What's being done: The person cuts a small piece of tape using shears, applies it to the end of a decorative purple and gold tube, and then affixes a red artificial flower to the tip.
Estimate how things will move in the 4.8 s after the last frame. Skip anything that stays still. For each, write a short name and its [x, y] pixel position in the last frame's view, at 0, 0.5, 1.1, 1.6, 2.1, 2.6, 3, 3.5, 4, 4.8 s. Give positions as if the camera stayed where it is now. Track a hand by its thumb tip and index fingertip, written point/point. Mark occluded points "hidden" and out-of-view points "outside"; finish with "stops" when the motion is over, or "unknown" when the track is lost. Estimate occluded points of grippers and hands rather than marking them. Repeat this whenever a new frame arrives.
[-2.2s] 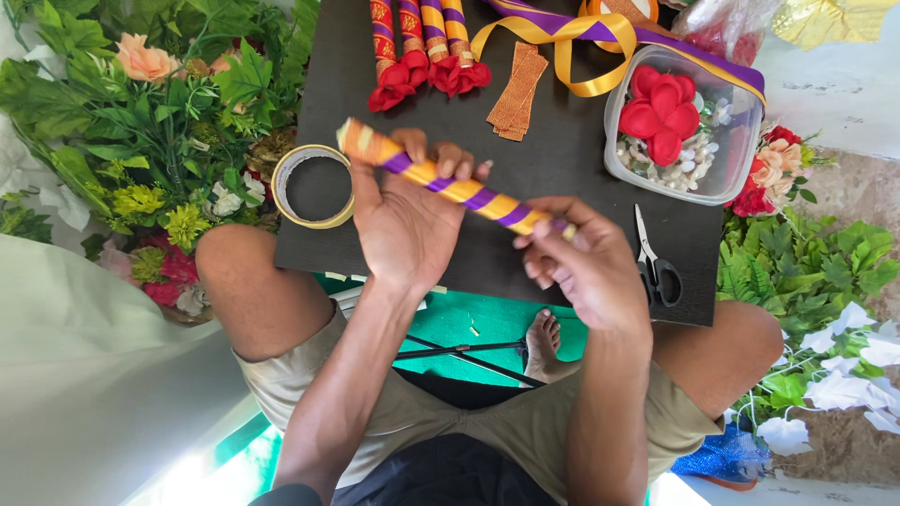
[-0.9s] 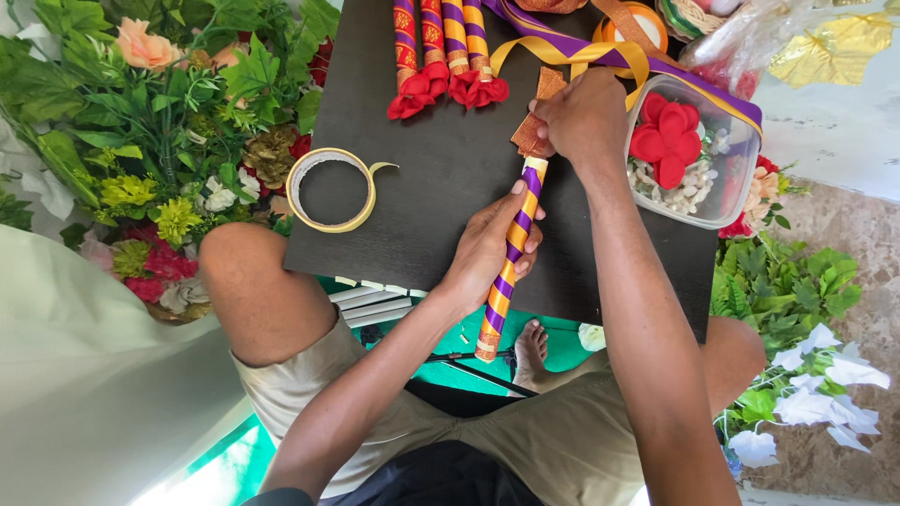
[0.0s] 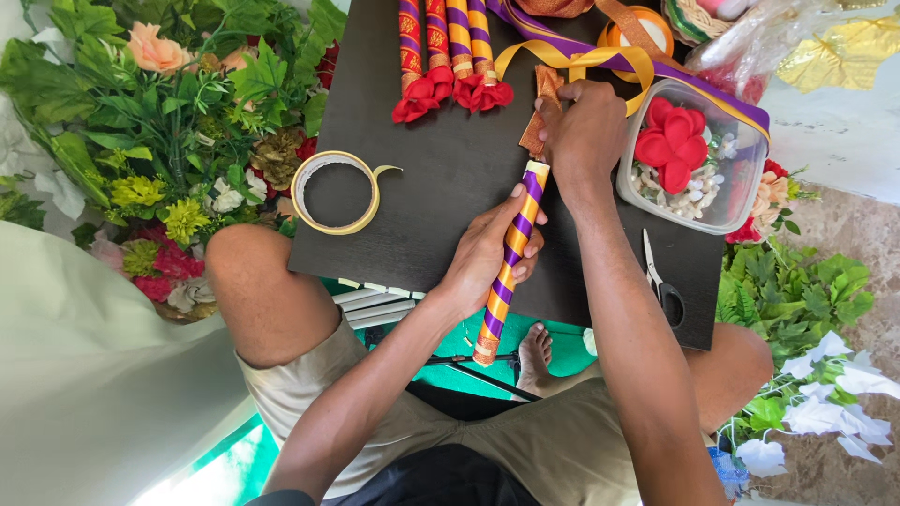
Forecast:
purple and gold striped tube: [512, 263] [510, 263] [511, 263] [509, 269] [515, 271] [517, 277] [510, 275] [512, 279] [527, 246] [523, 247]
orange glitter ribbon strip: [541, 112] [581, 110] [595, 230] [583, 219] [592, 219] [599, 230] [593, 233] [586, 228] [586, 245] [577, 249]
left hand: [521, 185]/[541, 224] [520, 185]/[548, 226] [536, 190]/[555, 217] [545, 198]/[556, 226] [556, 212]/[563, 226] [565, 222]/[572, 224] [556, 211]/[563, 245] [560, 214]/[560, 254] [568, 240]/[573, 235] [555, 240]/[564, 242]
right hand: [541, 98]/[553, 97] [589, 87]/[597, 91] [589, 222]/[601, 198] [561, 208]/[575, 180] [578, 218]/[587, 184] [585, 214]/[593, 206] [570, 219]/[582, 207] [569, 212]/[584, 188] [570, 232]/[581, 214] [568, 236]/[582, 219]

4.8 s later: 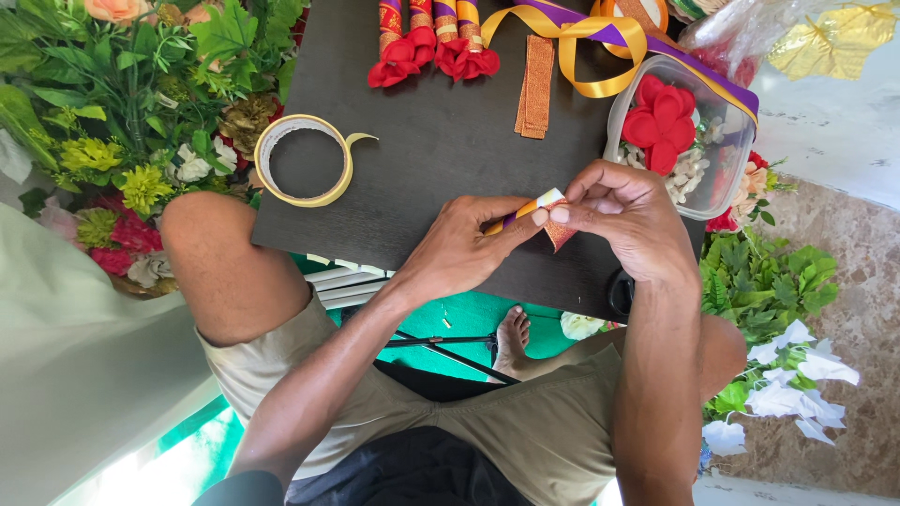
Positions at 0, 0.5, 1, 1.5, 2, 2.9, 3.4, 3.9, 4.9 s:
purple and gold striped tube: [503, 225] [451, 205] [439, 201] [436, 202] [454, 225] [454, 228] [455, 228] [455, 225] [455, 254]
orange glitter ribbon strip: [558, 228] [508, 193] [499, 202] [492, 208] [506, 233] [506, 236] [506, 235] [504, 233] [515, 190]
small piece of tape: hidden hidden hidden [429, 288] [520, 226] [508, 218] [506, 219] [504, 211] hidden
left hand: [536, 218]/[545, 221] [494, 200]/[496, 217] [476, 196]/[478, 210] [472, 198]/[475, 212] [498, 223]/[459, 248] [495, 231]/[488, 248] [495, 229]/[487, 247] [492, 226]/[487, 242] [507, 171]/[503, 228]
right hand: [550, 216]/[565, 198] [502, 302]/[503, 304] [432, 290]/[432, 287] [431, 295]/[434, 293] [533, 224]/[527, 225] [517, 230]/[503, 180] [518, 224]/[506, 218] [518, 228]/[505, 211] [515, 197]/[524, 204]

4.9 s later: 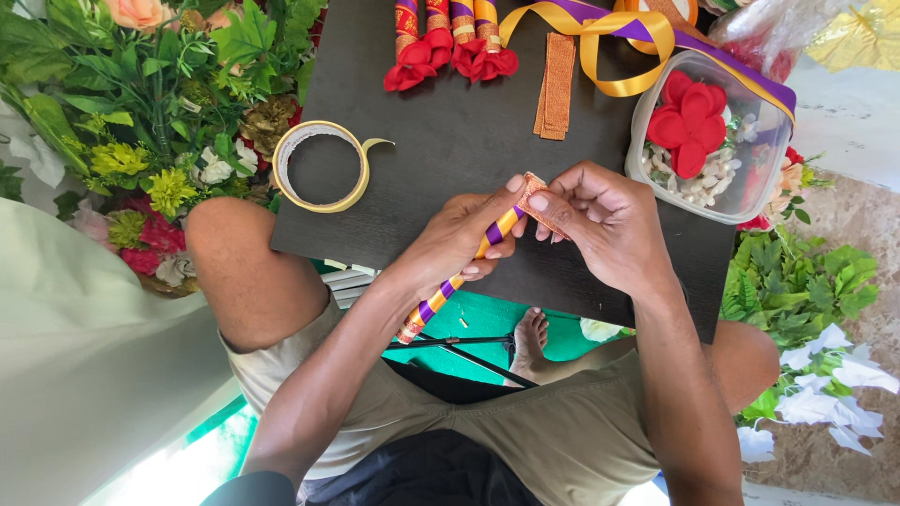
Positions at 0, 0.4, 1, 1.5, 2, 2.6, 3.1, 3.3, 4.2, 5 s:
purple and gold striped tube: [471, 260] [473, 264] [481, 271] [481, 268] [485, 266] [486, 274] [494, 272] [487, 269] [492, 275] [484, 272]
left hand: [524, 175]/[520, 233] [520, 176]/[520, 233] [524, 181]/[527, 239] [530, 185]/[524, 248] [521, 175]/[518, 239] [522, 179]/[516, 245] [531, 183]/[536, 250] [531, 185]/[526, 249] [527, 179]/[517, 246] [522, 179]/[522, 241]

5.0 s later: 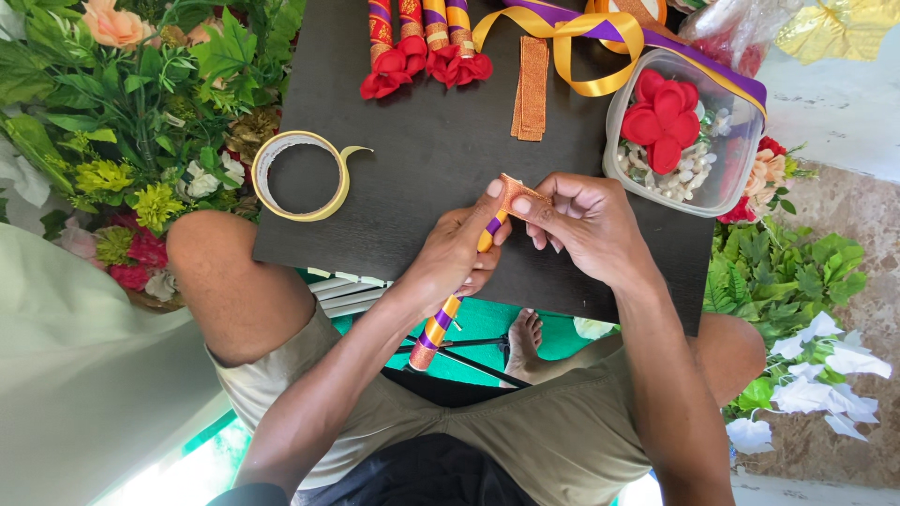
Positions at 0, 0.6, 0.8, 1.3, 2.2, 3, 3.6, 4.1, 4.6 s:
purple and gold striped tube: [465, 274] [471, 279] [469, 281] [474, 277] [474, 278] [470, 288] [462, 279] [346, 226] [363, 230]
orange glitter ribbon strip: [512, 193] [512, 197] [513, 196] [521, 196] [513, 194] [517, 203] [514, 192] [355, 122] [378, 126]
left hand: [498, 181]/[503, 242] [497, 178]/[502, 241] [493, 178]/[496, 241] [504, 185]/[520, 248] [494, 179]/[504, 240] [498, 188]/[501, 255] [501, 189]/[508, 245] [331, 118]/[372, 181] [361, 124]/[393, 186]
right hand: [514, 205]/[524, 220] [518, 200]/[527, 223] [517, 200]/[525, 223] [512, 205]/[511, 212] [518, 202]/[528, 227] [514, 206]/[511, 213] [508, 198]/[518, 218] [406, 303]/[404, 299] [408, 289]/[406, 292]

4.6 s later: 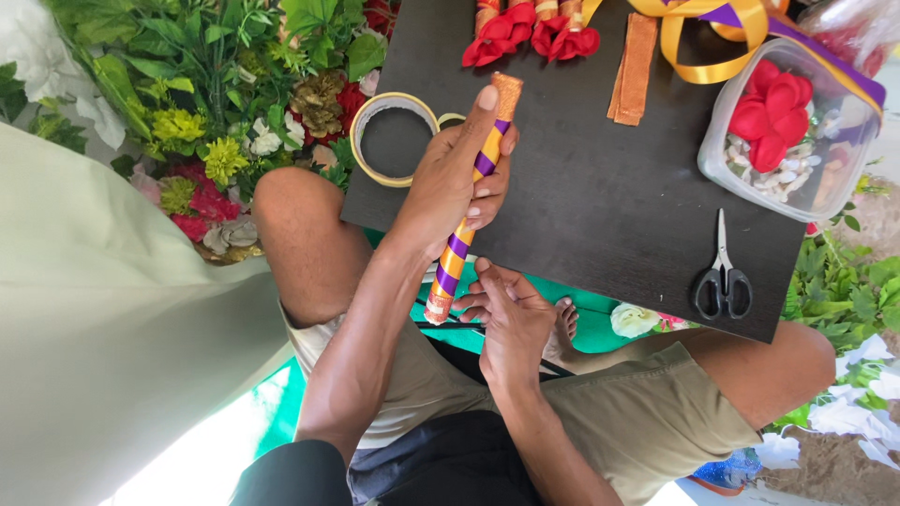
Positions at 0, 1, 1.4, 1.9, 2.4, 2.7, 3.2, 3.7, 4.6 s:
purple and gold striped tube: [471, 198] [545, 238] [543, 237] [537, 241] [538, 254] [545, 252] [571, 262] [572, 264] [579, 272]
orange glitter ribbon strip: [505, 93] [587, 147] [584, 144] [583, 151] [591, 167] [597, 161] [625, 192] [628, 196] [640, 217]
red artificial flower: [771, 115] [771, 115] [771, 115] [771, 115] [771, 115] [771, 115] [771, 111] [770, 109] [781, 132]
left hand: [493, 89]/[503, 156] [581, 144]/[585, 195] [581, 145]/[585, 194] [574, 148]/[581, 202] [589, 156]/[588, 213] [586, 148]/[586, 205] [611, 173]/[619, 232] [614, 177]/[619, 234] [630, 200]/[625, 265]
right hand: [482, 264]/[477, 267] [595, 156]/[595, 162] [589, 154]/[589, 166] [582, 161]/[580, 157] [591, 173]/[579, 170] [596, 177]/[584, 177] [749, 149]/[785, 133] [785, 140]/[777, 134] [750, 159]/[755, 149]

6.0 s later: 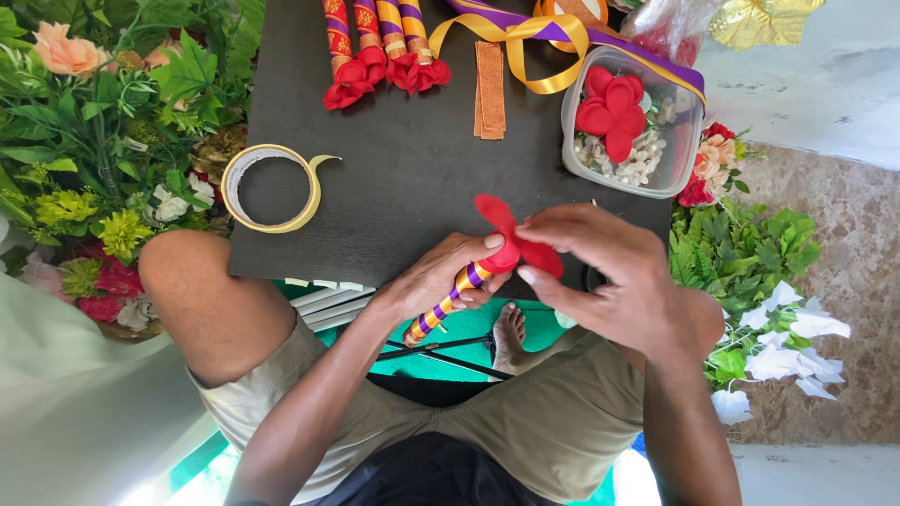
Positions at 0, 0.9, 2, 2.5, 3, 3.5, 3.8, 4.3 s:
red artificial flower: [515, 242] [514, 243] [504, 242] [502, 241] [499, 236] [512, 230] [512, 237] [535, 240]
left hand: [502, 238]/[488, 289] [506, 239]/[486, 289] [504, 229]/[494, 282] [502, 229]/[492, 283] [481, 254]/[488, 269] [512, 233]/[509, 270] [512, 239]/[506, 275] [519, 242]/[509, 289]
right hand: [522, 271]/[519, 235] [651, 156]/[644, 150] [538, 238]/[531, 222] [527, 247]/[514, 226] [502, 291]/[516, 219] [539, 235]/[531, 211] [533, 234]/[536, 205] [561, 230]/[559, 183]

